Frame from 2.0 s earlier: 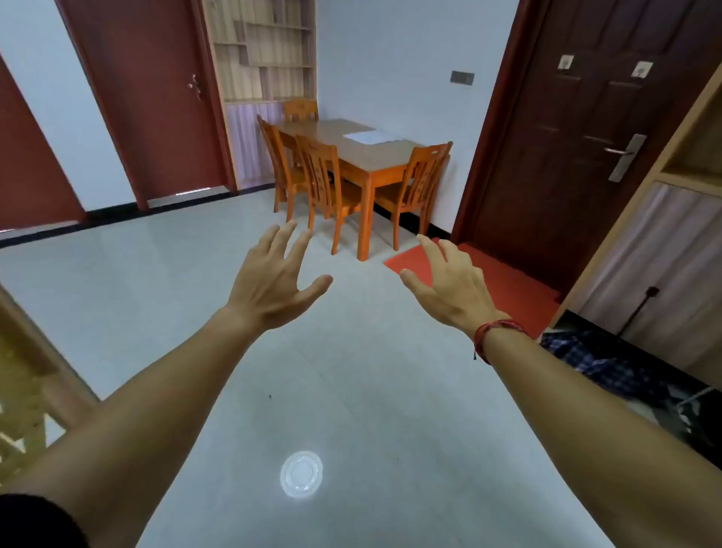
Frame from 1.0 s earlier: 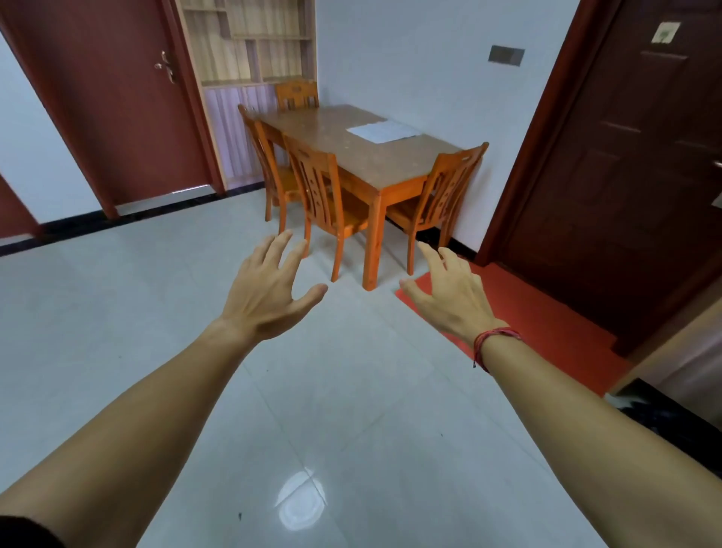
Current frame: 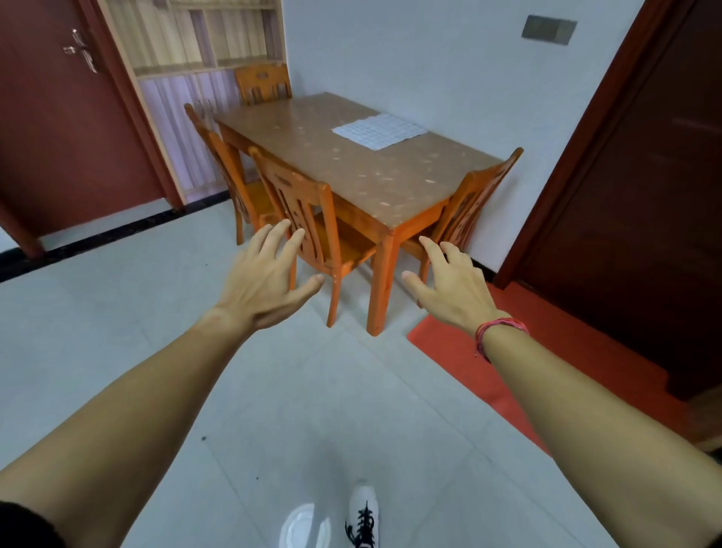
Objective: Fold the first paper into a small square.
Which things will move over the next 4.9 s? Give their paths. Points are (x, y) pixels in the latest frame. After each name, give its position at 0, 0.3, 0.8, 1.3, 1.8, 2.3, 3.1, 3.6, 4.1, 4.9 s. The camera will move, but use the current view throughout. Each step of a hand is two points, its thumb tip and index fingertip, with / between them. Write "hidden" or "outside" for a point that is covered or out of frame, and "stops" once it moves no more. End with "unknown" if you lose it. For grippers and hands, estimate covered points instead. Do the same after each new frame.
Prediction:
left hand: (321, 272)/(296, 229) (336, 199)/(315, 171) (335, 155)/(319, 134) (326, 124)/(317, 109) (339, 115)/(333, 104) (351, 110)/(345, 103) (356, 130)/(353, 122) (366, 143)/(363, 135) (369, 144)/(367, 141) (358, 134)/(357, 137)
right hand: (406, 270)/(424, 235) (400, 204)/(412, 180) (384, 163)/(394, 146) (364, 131)/(375, 119) (369, 124)/(378, 114) (377, 117)/(385, 110) (376, 129)/(383, 126) (375, 143)/(382, 137) (375, 145)/(377, 145) (368, 132)/(375, 129)

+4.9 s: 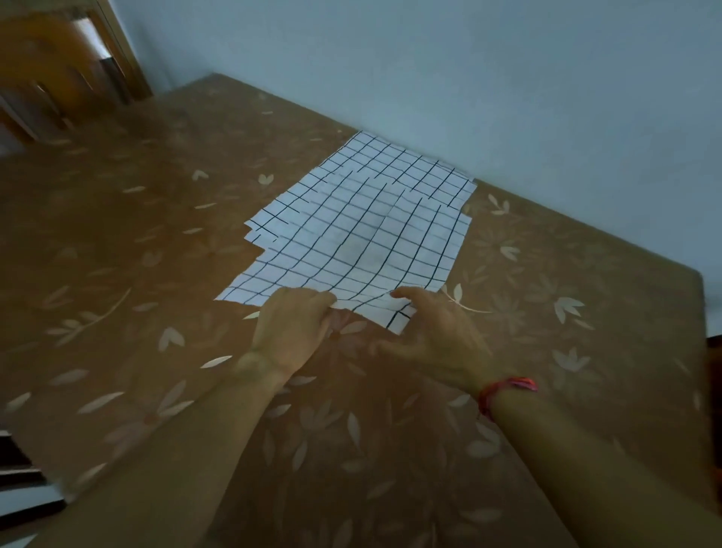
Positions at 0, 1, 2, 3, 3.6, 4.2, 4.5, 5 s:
white grid-patterned paper sheet: (355, 246) (415, 483) (411, 540) (397, 497) (402, 512) (401, 511) stops
left hand: (330, 307)/(327, 310) outside (294, 465)/(269, 496) (315, 412)/(308, 383) outside outside outside outside
right hand: (375, 338)/(390, 297) outside (552, 547)/(556, 545) (504, 451)/(524, 430) outside outside outside outside

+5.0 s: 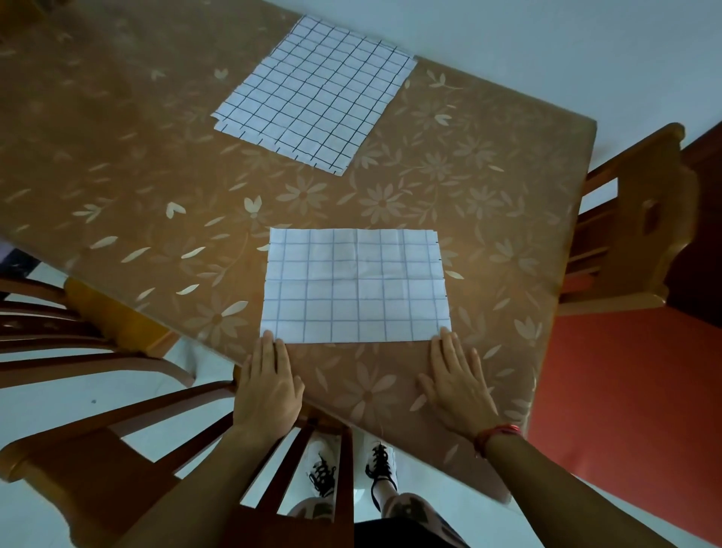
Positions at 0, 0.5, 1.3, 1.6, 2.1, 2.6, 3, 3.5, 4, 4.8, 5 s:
white grid-patterned paper sheet: (355, 285) (356, 284) (354, 283) (359, 282) (376, 287) (390, 301) (378, 334) (367, 330) (365, 294) stops
left hand: (295, 386)/(275, 349) (318, 360)/(301, 327) (332, 367)/(328, 329) (330, 366)/(327, 327) (395, 348)/(378, 306) (374, 350)/(384, 316) (339, 373)/(346, 344) (310, 380)/(312, 356) (305, 325)/(301, 324) (343, 354)/(344, 331) (363, 377)/(360, 333)
right hand: (423, 371)/(437, 335) (433, 344)/(437, 335) (440, 304)/(447, 322) (432, 279)/(436, 285) (450, 306)/(452, 314) (470, 326)/(455, 313) (485, 379)/(483, 374) (430, 369)/(430, 357) (416, 299)/(421, 290) (390, 321)/(392, 297) (362, 359)/(366, 330)

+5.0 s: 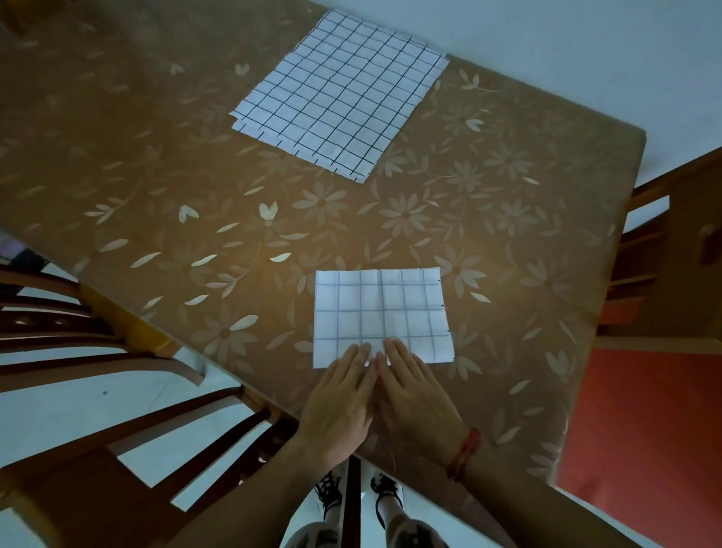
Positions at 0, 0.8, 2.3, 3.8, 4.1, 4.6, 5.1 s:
white grid-patterned paper sheet: (381, 316) (382, 318) (383, 318) (386, 317) (409, 317) (400, 333) (398, 359)
left hand: (376, 407)/(376, 359) (349, 415)/(340, 365) (338, 408)/(333, 365) (337, 406)/(332, 367) (370, 411)/(364, 364) (379, 398)/(384, 358) (353, 396)/(369, 369)
right hand: (377, 389)/(382, 355) (349, 405)/(366, 371) (455, 332)/(457, 340) (434, 321)/(451, 303) (458, 338)/(463, 332) (426, 383)/(425, 353) (448, 403)/(445, 383)

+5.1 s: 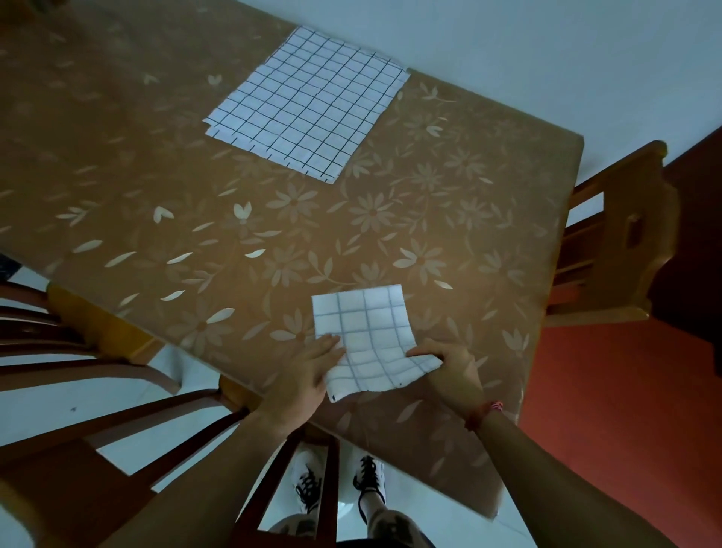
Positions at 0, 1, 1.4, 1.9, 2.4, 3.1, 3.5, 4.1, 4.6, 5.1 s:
white grid-patterned paper sheet: (368, 341) (366, 333) (365, 328) (364, 328) (362, 326) (363, 328) (364, 327) (366, 327) (366, 327) (372, 314)
left hand: (327, 378)/(342, 351) (318, 347)/(315, 348) (320, 337)/(319, 320) (322, 339)/(322, 312) (323, 336)/(320, 309) (322, 336)/(320, 309) (322, 337)/(320, 308) (323, 336)/(321, 307) (322, 336)/(320, 307) (326, 345)/(329, 308)
right hand: (415, 379)/(412, 361) (405, 341)/(402, 336) (404, 329)/(406, 329) (404, 325)/(413, 332) (375, 322)/(383, 301) (355, 344)/(370, 306) (383, 341)/(398, 308) (386, 308)/(384, 294) (384, 303)/(382, 302) (402, 308)/(398, 306)

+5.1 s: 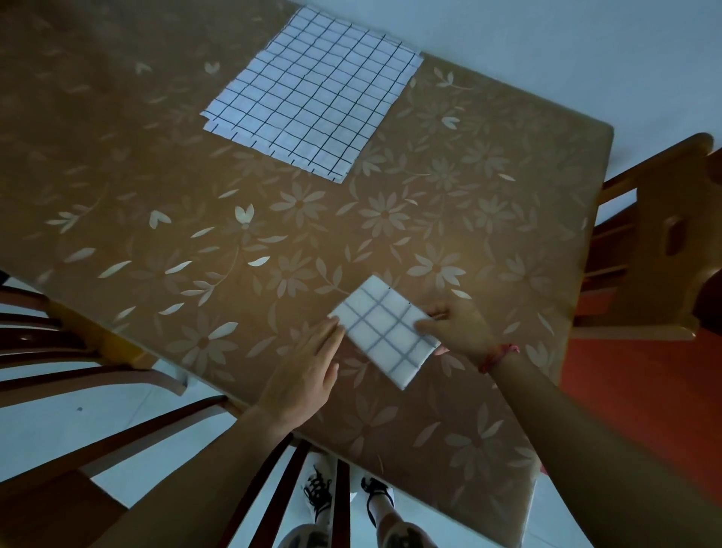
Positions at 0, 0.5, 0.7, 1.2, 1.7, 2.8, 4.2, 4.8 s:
white grid-patterned paper sheet: (386, 330) (381, 347) (373, 350) (364, 350) (360, 342) (356, 338) (359, 342) (382, 331)
left hand: (337, 363)/(339, 323) (348, 381)/(353, 358) (343, 376)/(345, 373) (332, 372)/(332, 375) (328, 356)/(325, 351) (330, 356)/(329, 327) (328, 354)/(338, 320) (353, 320)/(360, 305)
right hand: (418, 324)/(414, 322) (401, 369)/(401, 369) (401, 375)/(407, 362) (401, 382)/(389, 368) (387, 347)/(405, 358) (345, 338)/(344, 313) (365, 346)/(374, 302) (412, 332)/(410, 324)

